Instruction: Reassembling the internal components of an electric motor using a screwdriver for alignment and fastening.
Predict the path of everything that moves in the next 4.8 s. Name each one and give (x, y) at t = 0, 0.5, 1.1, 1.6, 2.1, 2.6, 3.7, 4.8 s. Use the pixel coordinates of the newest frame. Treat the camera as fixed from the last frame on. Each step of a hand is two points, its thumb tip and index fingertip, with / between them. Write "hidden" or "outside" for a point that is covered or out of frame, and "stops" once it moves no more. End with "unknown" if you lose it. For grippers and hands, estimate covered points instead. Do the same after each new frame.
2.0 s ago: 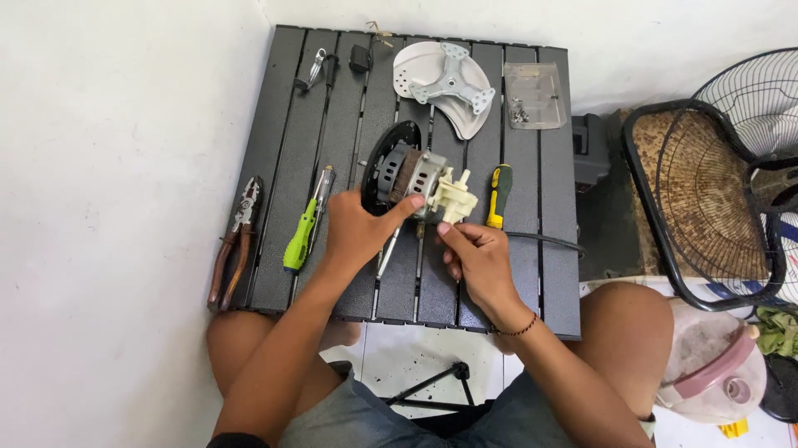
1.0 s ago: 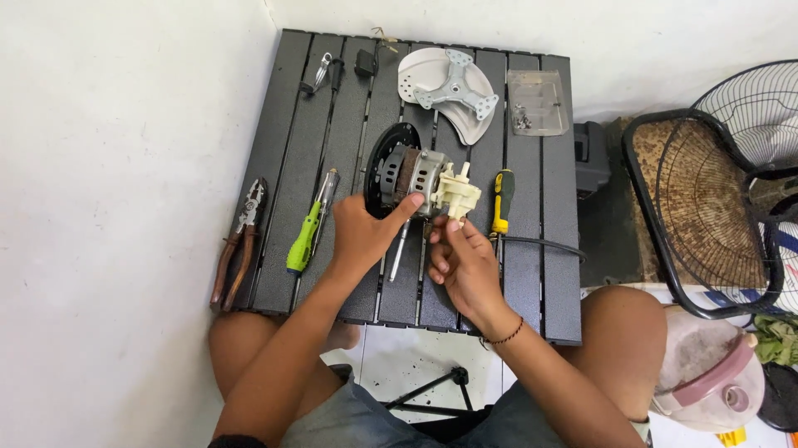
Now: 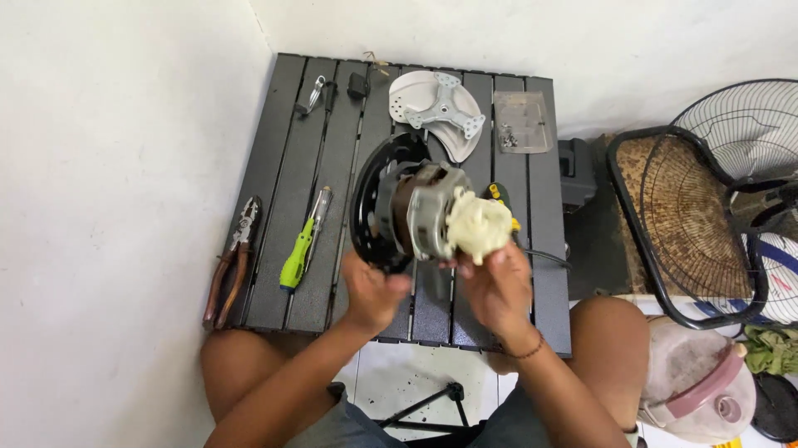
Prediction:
electric fan motor with black plate and cream gearbox: (424, 212) (401, 226) (428, 254) (419, 228) (414, 224) (413, 227) (431, 235) (409, 225)
yellow and dark green screwdriver: (504, 204) (504, 204) (485, 209) (463, 211) stops
left hand: (418, 277)/(415, 256) (347, 274)/(383, 228) (383, 309)/(404, 230) (394, 274)/(405, 224) (389, 263)/(396, 223) (393, 271)/(398, 229) (402, 313)/(373, 192) (360, 252)/(399, 211)
right hand: (503, 249)/(471, 235) (513, 244)/(458, 255) (484, 220)/(484, 201) (493, 250)/(466, 262) (470, 248)/(454, 256) (487, 242)/(460, 262) (490, 255)/(471, 267) (483, 255)/(456, 280)

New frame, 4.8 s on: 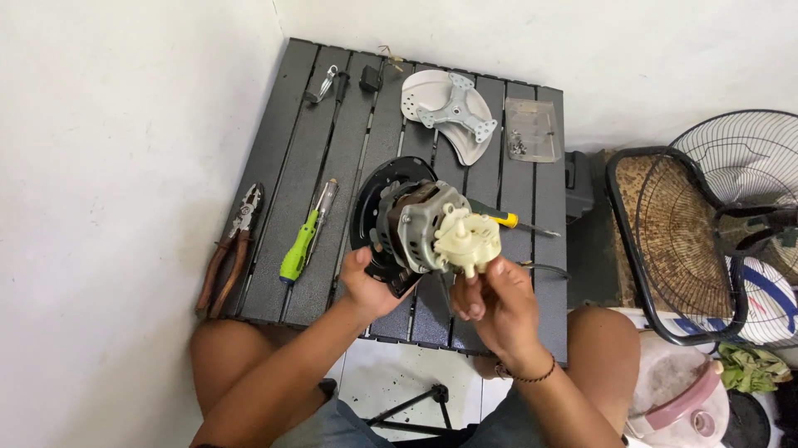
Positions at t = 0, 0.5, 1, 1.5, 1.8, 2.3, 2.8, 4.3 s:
electric fan motor with black plate and cream gearbox: (423, 225) (419, 229) (408, 250) (412, 241) (426, 248) (422, 265) (415, 263) (392, 273)
left hand: (369, 248)/(411, 210) (377, 243)/(418, 205) (364, 270)/(404, 226) (362, 293)/(374, 242) (391, 331)/(398, 184) (380, 344)/(394, 186) (367, 342)/(393, 182) (385, 193)/(417, 204)
right hand: (499, 260)/(469, 284) (477, 272)/(466, 278) (457, 328)/(449, 332) (469, 294)/(470, 319) (461, 287)/(449, 280) (454, 287)/(446, 282) (462, 278)/(437, 275) (449, 311)/(440, 311)

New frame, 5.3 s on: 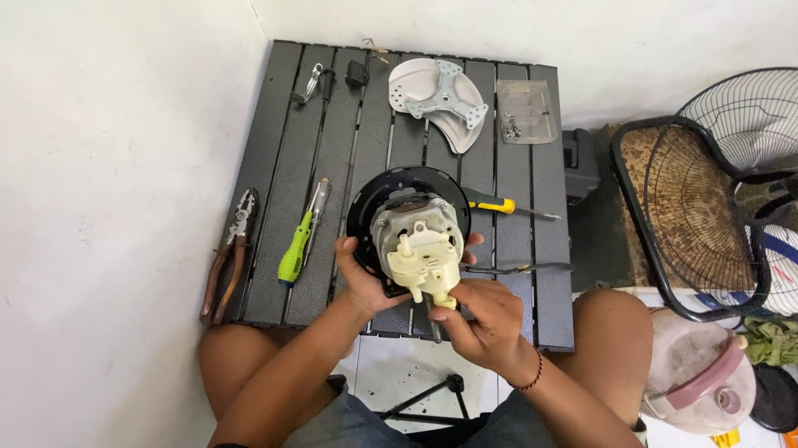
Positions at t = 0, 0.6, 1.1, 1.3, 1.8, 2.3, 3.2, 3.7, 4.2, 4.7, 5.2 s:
electric fan motor with black plate and cream gearbox: (414, 239) (405, 235) (387, 247) (389, 268) (386, 302) (376, 321) (374, 312) (379, 316) (381, 301) (381, 270) (415, 229)
left hand: (353, 236)/(413, 211) (350, 259)/(397, 204) (329, 301)/(386, 183) (356, 280)/(403, 237) (392, 215)/(419, 210) (384, 222)/(423, 218) (377, 213)/(412, 210) (380, 218)/(418, 212) (391, 205)/(416, 208) (330, 285)/(394, 213) (373, 243)/(414, 210)
right hand: (435, 315)/(438, 288) (464, 305)/(438, 309) (444, 308)/(432, 298) (451, 315)/(449, 321) (442, 351)/(455, 330) (444, 346)/(419, 355) (447, 347)/(432, 316) (444, 347)/(427, 329) (448, 365)/(437, 313) (444, 327)/(433, 337) (462, 270)/(456, 274)

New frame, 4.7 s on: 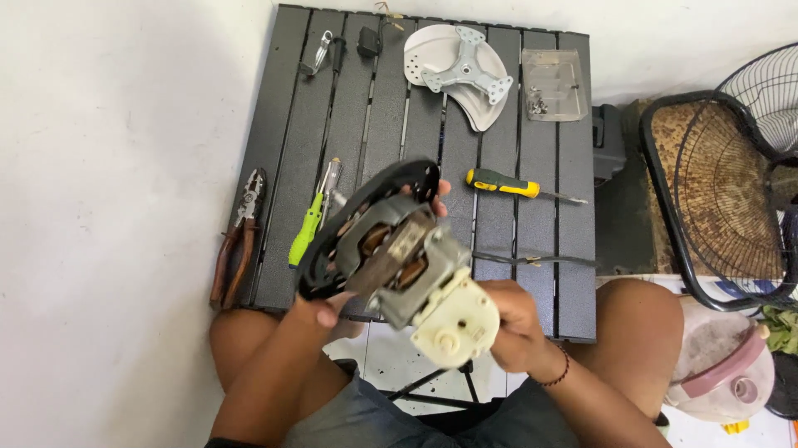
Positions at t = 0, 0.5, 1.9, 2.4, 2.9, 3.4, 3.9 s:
electric fan motor with black plate and cream gearbox: (397, 259) (433, 214) (422, 210) (424, 205) (422, 201) stops
yellow and dark green screwdriver: (506, 184) (506, 184) (506, 184) (502, 183) (645, 165) (601, 181) (583, 207)
left hand: (343, 275)/(411, 197) (388, 228)/(431, 193) (377, 237)/(403, 195) (370, 193)/(440, 170) (372, 192)/(453, 174) (373, 193)/(442, 172) (369, 194)/(436, 170)
right hand: (464, 321)/(451, 329) (484, 261)/(478, 264) (477, 267)/(485, 204) (501, 203)/(500, 171) (611, 165)/(755, 131) (569, 194)/(693, 156) (531, 201)/(662, 192)

